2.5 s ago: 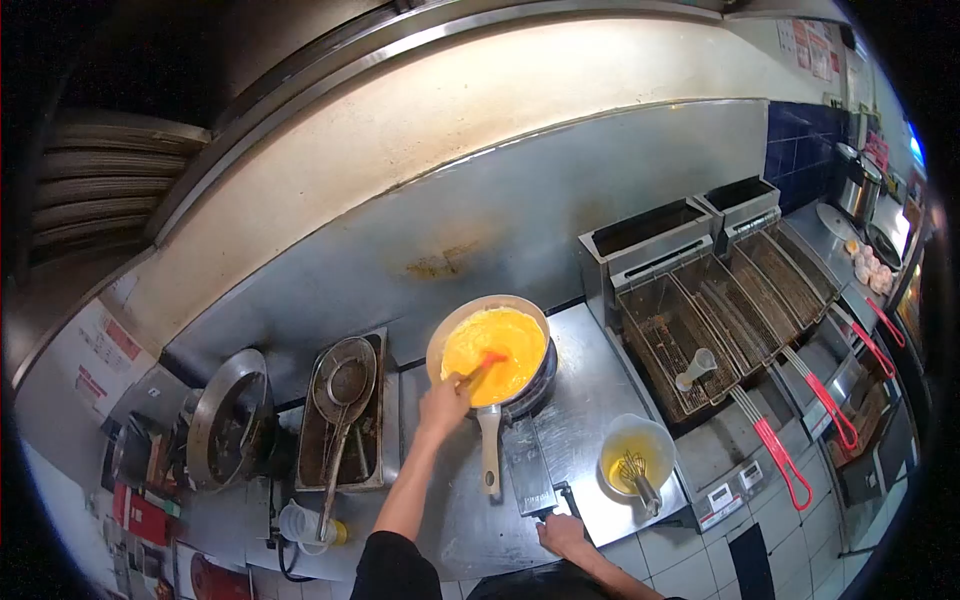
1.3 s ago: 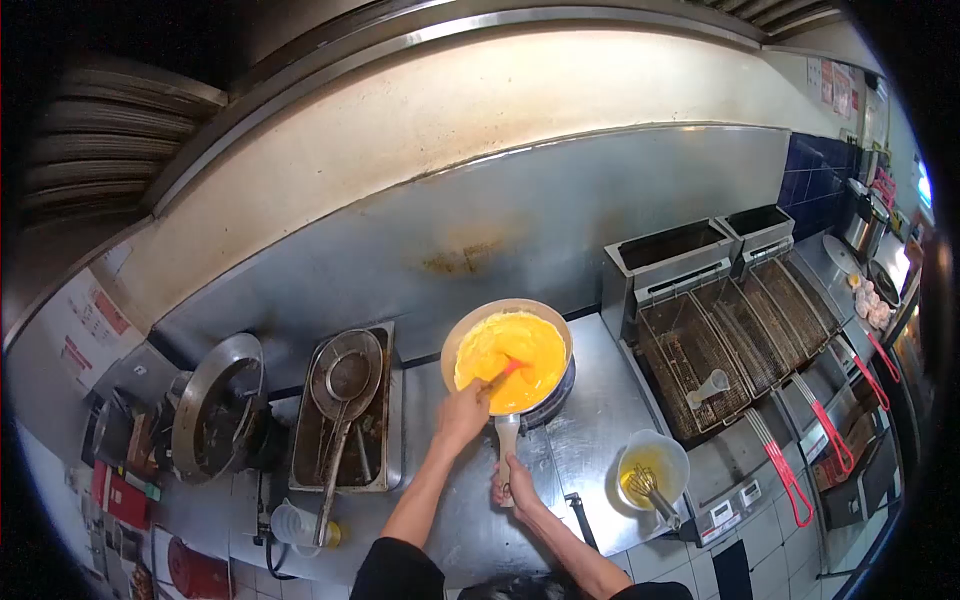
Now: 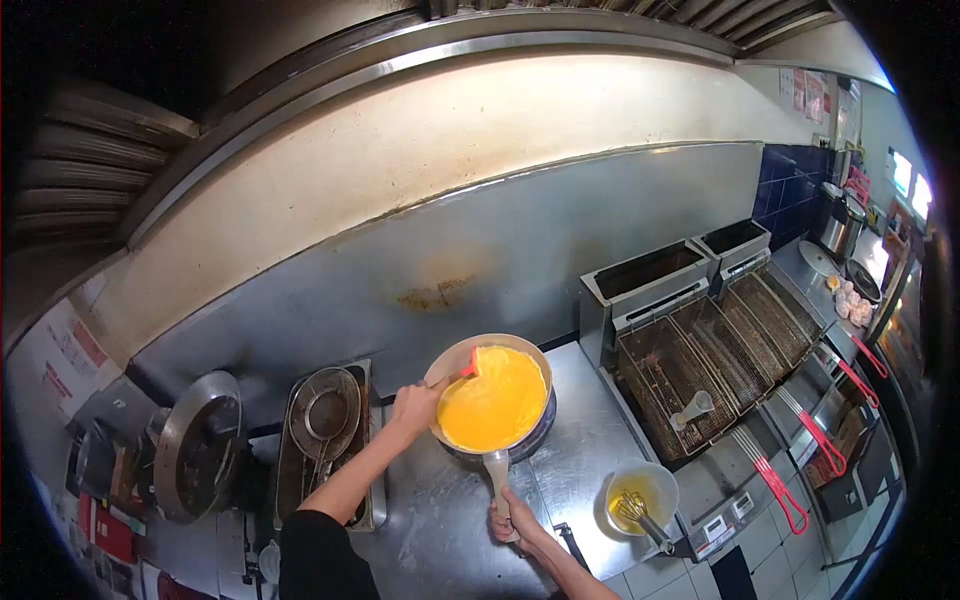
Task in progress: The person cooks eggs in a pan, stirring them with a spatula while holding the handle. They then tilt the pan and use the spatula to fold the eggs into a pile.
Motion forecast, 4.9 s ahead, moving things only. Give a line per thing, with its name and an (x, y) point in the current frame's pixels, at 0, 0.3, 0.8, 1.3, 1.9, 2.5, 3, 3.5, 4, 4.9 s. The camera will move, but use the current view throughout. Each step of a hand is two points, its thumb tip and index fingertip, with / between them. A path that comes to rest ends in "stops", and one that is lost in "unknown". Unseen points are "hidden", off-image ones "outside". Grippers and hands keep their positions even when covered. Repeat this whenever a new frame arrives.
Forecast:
red spatula with wooden handle: (456, 375) (439, 363) (471, 356) (478, 390) (434, 437) (476, 407) (457, 434) (464, 420) (462, 429) (448, 409)
left hand: (434, 394)/(444, 375) (413, 382)/(414, 371) (441, 344)/(445, 345) (450, 374)/(456, 368) (406, 438)/(410, 432) (461, 419)/(458, 409) (440, 447)/(435, 435) (439, 430)/(439, 420) (439, 435)/(440, 422) (438, 419)/(439, 412)
right hand: (506, 483)/(493, 503) (508, 483)/(495, 503) (527, 476)/(523, 498) (531, 473)/(530, 496) (521, 478)/(515, 500) (506, 485)/(496, 502) (504, 484)/(493, 502) (507, 486)/(495, 504) (506, 486)/(490, 503) (498, 488)/(486, 506)

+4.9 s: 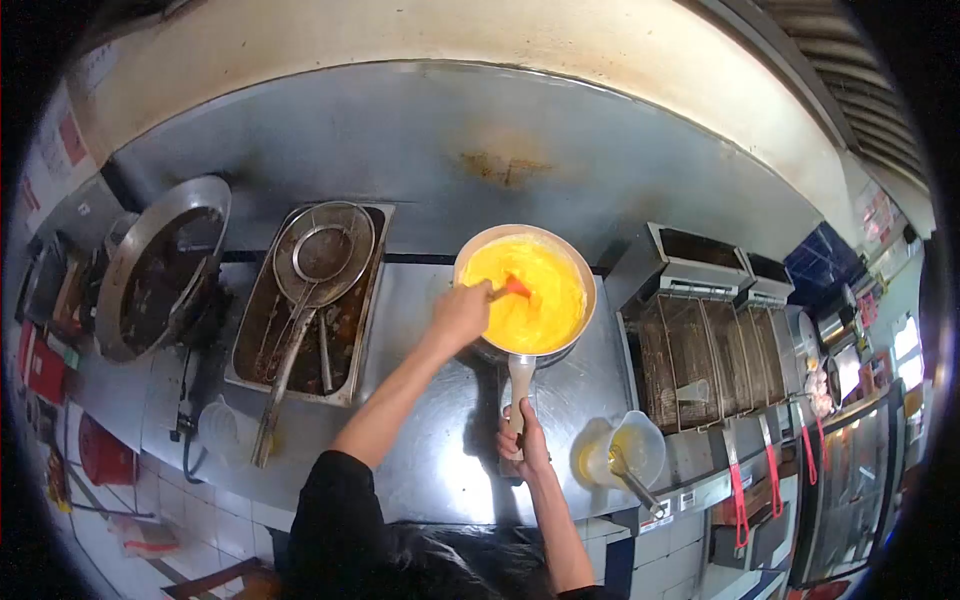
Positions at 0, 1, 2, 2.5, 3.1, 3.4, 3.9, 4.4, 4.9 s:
red spatula with wooden handle: (499, 292) (496, 315) (512, 319) (498, 327) (518, 317) (515, 317) (494, 333) (523, 304) (513, 315)
left hand: (485, 299)/(485, 291) (475, 324)/(475, 316) (493, 333)/(498, 322) (487, 328)/(484, 320) (502, 319)/(502, 311) (490, 311)/(492, 304) (470, 337)/(468, 330) (511, 304)/(509, 294) (493, 322)/(494, 311)
right hand: (525, 398)/(505, 414) (513, 481)/(523, 486) (525, 415)/(496, 424) (513, 402)/(498, 413) (502, 403)/(495, 399) (507, 402)/(497, 403) stops

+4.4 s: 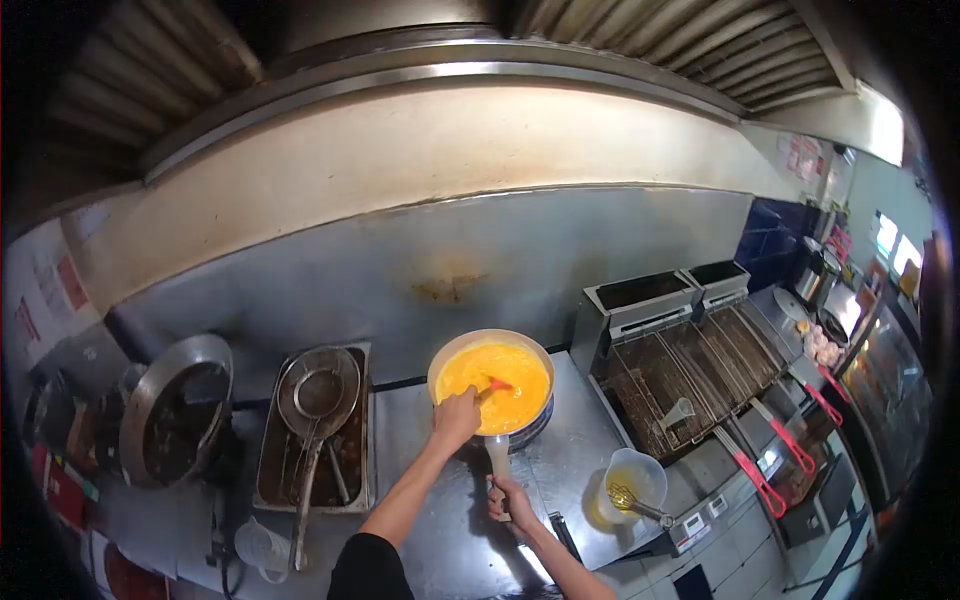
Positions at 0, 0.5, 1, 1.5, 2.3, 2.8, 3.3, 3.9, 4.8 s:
red spatula with wooden handle: (485, 393) (478, 404) (475, 420) (479, 393) (479, 405) (482, 418) (491, 401) (439, 409) (469, 349)
left hand: (474, 396)/(471, 389) (462, 413)/(462, 405) (460, 430)/(456, 419) (473, 403)/(470, 394) (462, 414)/(458, 405) (460, 423)/(458, 415) (473, 411)/(470, 401) (426, 427)/(424, 415) (446, 362)/(449, 350)

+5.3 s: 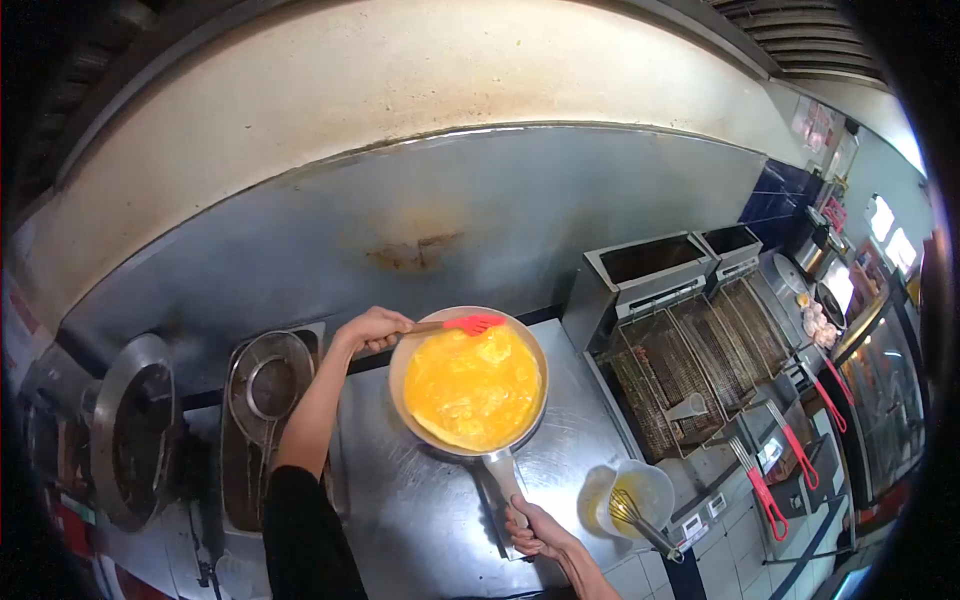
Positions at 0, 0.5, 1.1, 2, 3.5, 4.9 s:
beige frying pan: (470, 384) (464, 386) (470, 394) (470, 410) (479, 404) (476, 403)
red spatula with wooden handle: (441, 325) (474, 371) (382, 430) (471, 394) (463, 440) (447, 417)
left hand: (407, 321)/(410, 320) (450, 352)/(456, 345) (348, 429)/(356, 416) (453, 399)/(446, 391) (445, 451)/(440, 436) (433, 425)/(426, 413)
right hand: (519, 491)/(513, 514) (522, 490)/(521, 514) (524, 493)/(521, 513) (496, 498)/(488, 516) stops

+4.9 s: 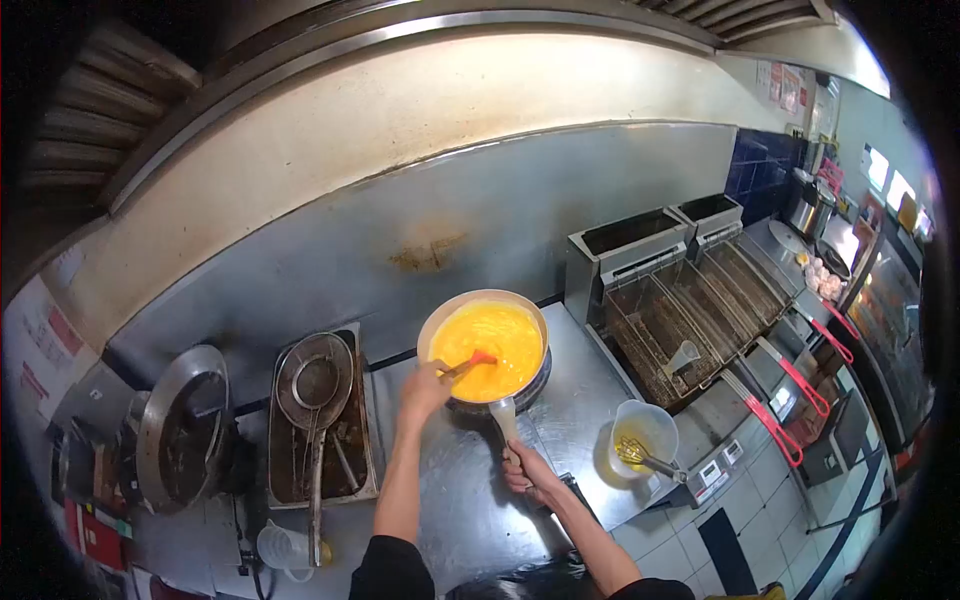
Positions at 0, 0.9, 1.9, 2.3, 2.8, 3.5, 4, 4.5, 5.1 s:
red spatula with wooden handle: (462, 367) (467, 381) (455, 363) (463, 362) (472, 375) (468, 376) (459, 371) (444, 371) (437, 339)
left hand: (450, 373)/(445, 367) (447, 387)/(445, 379) (441, 369)/(436, 361) (446, 372)/(446, 362) (447, 377)/(444, 367) (448, 382)/(445, 373) (443, 382)/(440, 375) (430, 381)/(428, 374) (418, 364)/(424, 347)

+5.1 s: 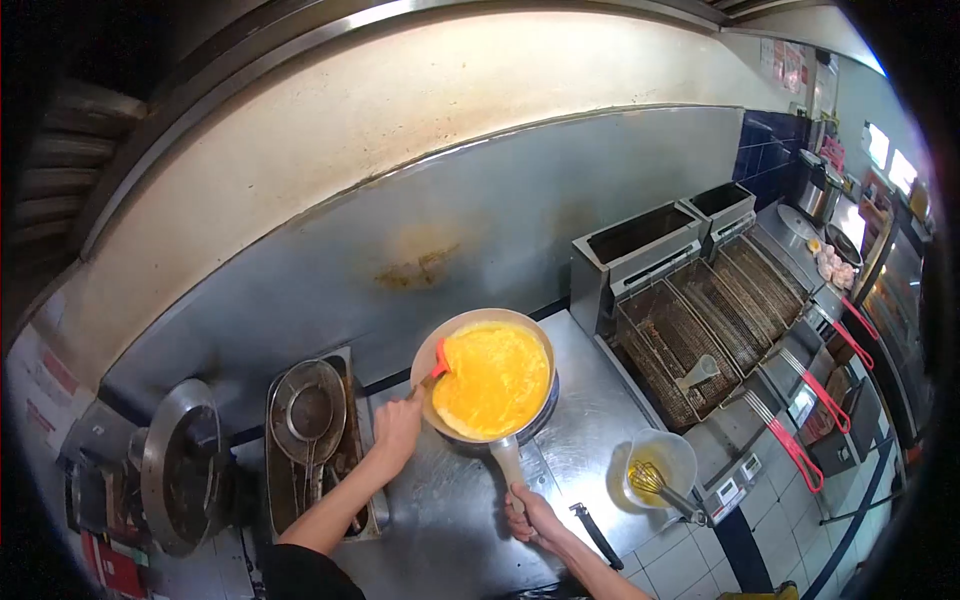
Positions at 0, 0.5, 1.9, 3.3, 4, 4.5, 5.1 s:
red spatula with wooden handle: (429, 376) (443, 351) (400, 381) (424, 453) (481, 396) (467, 417) (470, 408)
left hand: (410, 405)/(415, 386) (418, 363)/(420, 348) (366, 370)/(376, 360) (409, 458)/(406, 449) (459, 407)/(456, 396) (443, 420)/(440, 409) (454, 423)/(449, 410)
right hand: (516, 481)/(508, 499) (518, 480)/(512, 501) (552, 463)/(552, 483) (523, 480)/(520, 498) stops

